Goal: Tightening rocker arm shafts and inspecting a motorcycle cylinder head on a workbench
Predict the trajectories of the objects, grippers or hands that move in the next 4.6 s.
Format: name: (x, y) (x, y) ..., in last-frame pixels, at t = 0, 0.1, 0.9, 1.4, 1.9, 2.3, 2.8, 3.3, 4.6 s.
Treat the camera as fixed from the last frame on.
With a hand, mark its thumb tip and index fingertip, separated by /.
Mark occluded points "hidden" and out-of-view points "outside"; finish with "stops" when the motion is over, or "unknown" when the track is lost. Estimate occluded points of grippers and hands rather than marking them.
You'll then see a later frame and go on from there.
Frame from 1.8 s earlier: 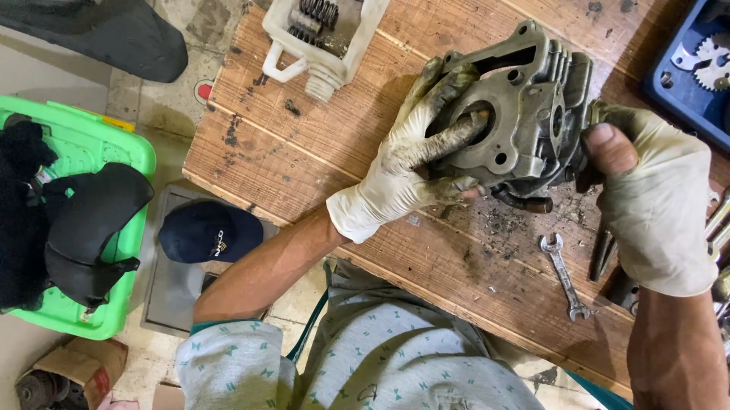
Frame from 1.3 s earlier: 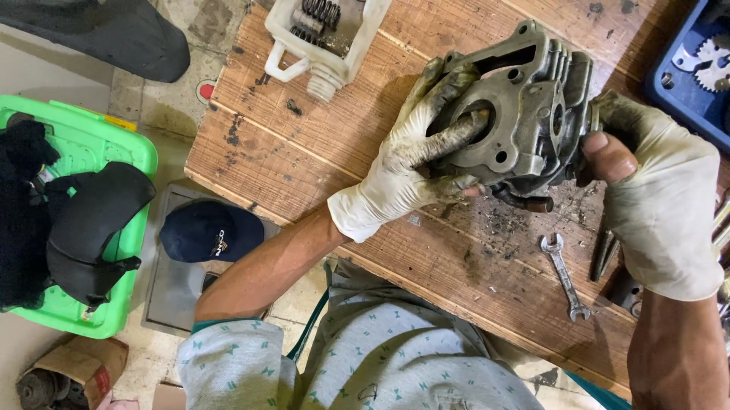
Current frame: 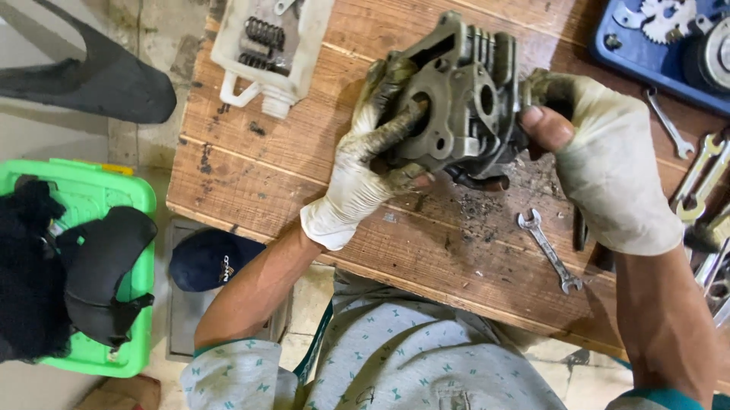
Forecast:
metal motorcycle cylinder head: (459, 105) (458, 103) (446, 87) (410, 72) (465, 114) (474, 110) (482, 116) (508, 140) (497, 142)
round metal cap with hex head: (525, 97) (525, 97) (532, 94) (399, 51) (531, 115) (537, 109) hidden hidden hidden
left hand: (429, 173)/(421, 108) (438, 172)/(425, 108) (356, 124)/(356, 94) (322, 114)/(302, 65) (411, 178)/(398, 107) (449, 175)/(441, 107) (487, 196)/(446, 85) (430, 160)/(410, 97) (431, 177)/(436, 145)
right hand: (533, 108)/(527, 123) (533, 111)/(521, 119) (561, 93)/(525, 99) (542, 81)/(501, 56) (546, 109)/(524, 71) (531, 121)/(520, 76) (552, 110)/(555, 50) (532, 162)/(559, 91) (529, 155)/(541, 91)

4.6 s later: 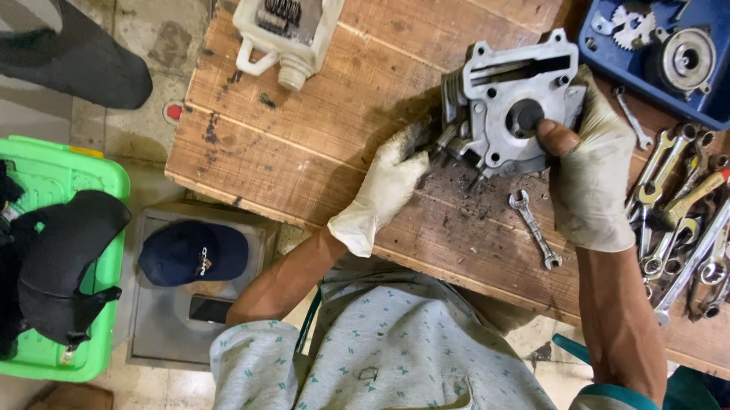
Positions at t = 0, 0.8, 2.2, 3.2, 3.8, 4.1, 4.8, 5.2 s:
metal motorcycle cylinder head: (513, 109) (519, 115) (517, 117) (521, 119) (507, 118) (501, 118) stops
left hand: (442, 150)/(447, 121) (470, 41)/(475, 32) (503, 74)/(479, 76) (503, 85)/(505, 79) (508, 85)/(489, 84) (493, 79)/(477, 74) (488, 70)/(483, 83) (481, 78)/(495, 87)
right hand: (547, 116)/(551, 66) (551, 128)/(564, 74) (535, 160)/(560, 101) (561, 146)/(560, 111) (523, 137)/(571, 96) (515, 137)/(562, 96) stops

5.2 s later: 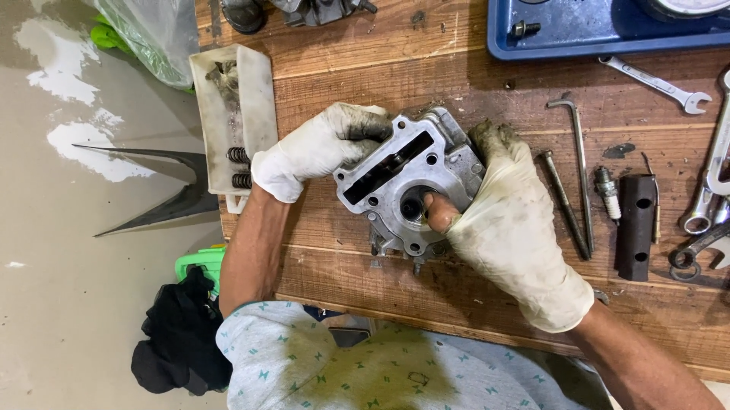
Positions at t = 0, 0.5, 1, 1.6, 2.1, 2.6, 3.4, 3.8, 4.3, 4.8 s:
left hand: (383, 149)/(397, 153) (385, 140)/(390, 150) (386, 143)/(395, 146) (381, 142)/(379, 149) (401, 147)/(384, 151) (399, 145)/(387, 152) (395, 142)/(407, 147) (389, 139)/(381, 153) (401, 159)/(377, 156) (367, 137)/(380, 124)
right hand: (432, 203)/(482, 129) (435, 203)/(485, 126) (434, 204)/(483, 129) (435, 203)/(481, 133) (433, 205)/(474, 146) (433, 207)/(480, 133) (433, 210)/(485, 126) (438, 205)/(472, 127) (431, 205)/(479, 122) (425, 203)/(482, 123)

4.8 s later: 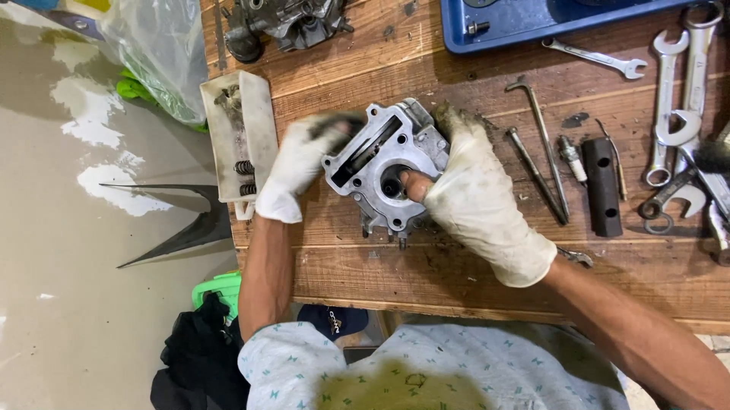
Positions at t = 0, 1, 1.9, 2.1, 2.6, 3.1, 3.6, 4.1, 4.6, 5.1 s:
metal motorcycle cylinder head: (387, 169) (371, 190) (358, 171) stops
left hand: (349, 129)/(360, 119) (347, 199)/(316, 143) (318, 180)/(303, 141) (317, 176)/(304, 140) (314, 179)/(303, 139) (314, 178)/(304, 138) (310, 175)/(304, 137) stops
right hand: (402, 179)/(445, 106) (380, 230)/(426, 150) (399, 198)/(392, 146) (390, 195)/(381, 149) (393, 213)/(372, 151) (394, 208)/(374, 140) (375, 186)/(372, 147) (379, 197)/(377, 130) (390, 208)/(365, 160) (372, 196)/(368, 133)

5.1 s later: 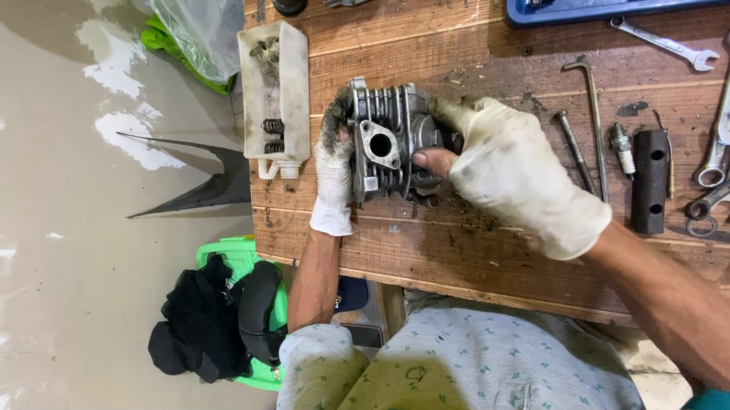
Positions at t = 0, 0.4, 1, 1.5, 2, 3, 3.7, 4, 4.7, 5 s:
right hand: (415, 160)/(421, 93) (418, 154)/(422, 93) (431, 170)/(422, 105) (417, 147)/(421, 82) (418, 152)/(422, 88) (427, 166)/(420, 94) (426, 166)/(418, 92) (426, 167)/(418, 95) (424, 146)/(423, 90) (420, 159)/(421, 97)

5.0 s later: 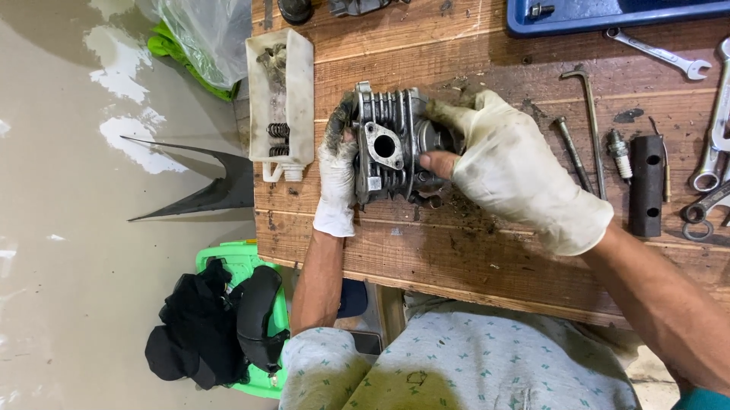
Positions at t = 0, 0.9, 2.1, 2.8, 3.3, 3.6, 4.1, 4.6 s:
metal motorcycle cylinder head: (396, 143) (397, 142) (394, 140) (396, 152) (429, 157) (445, 153) (443, 162) (408, 155)
round metal cap with hex head: (438, 139) (463, 125) (561, 77) stops
left hand: (355, 132)/(348, 100) (354, 131)/(349, 99) (352, 130)/(347, 104) (353, 165)/(344, 130) (385, 183)/(383, 159) (405, 183)/(399, 144) (423, 178)/(420, 158) (381, 173)/(379, 151)
right hand: (421, 161)/(422, 103) (444, 149)/(450, 82) (425, 150)/(428, 124) (433, 165)/(435, 145) (480, 155)/(484, 146) (491, 162)/(495, 147) (493, 162)/(484, 156) (461, 163)/(454, 156)

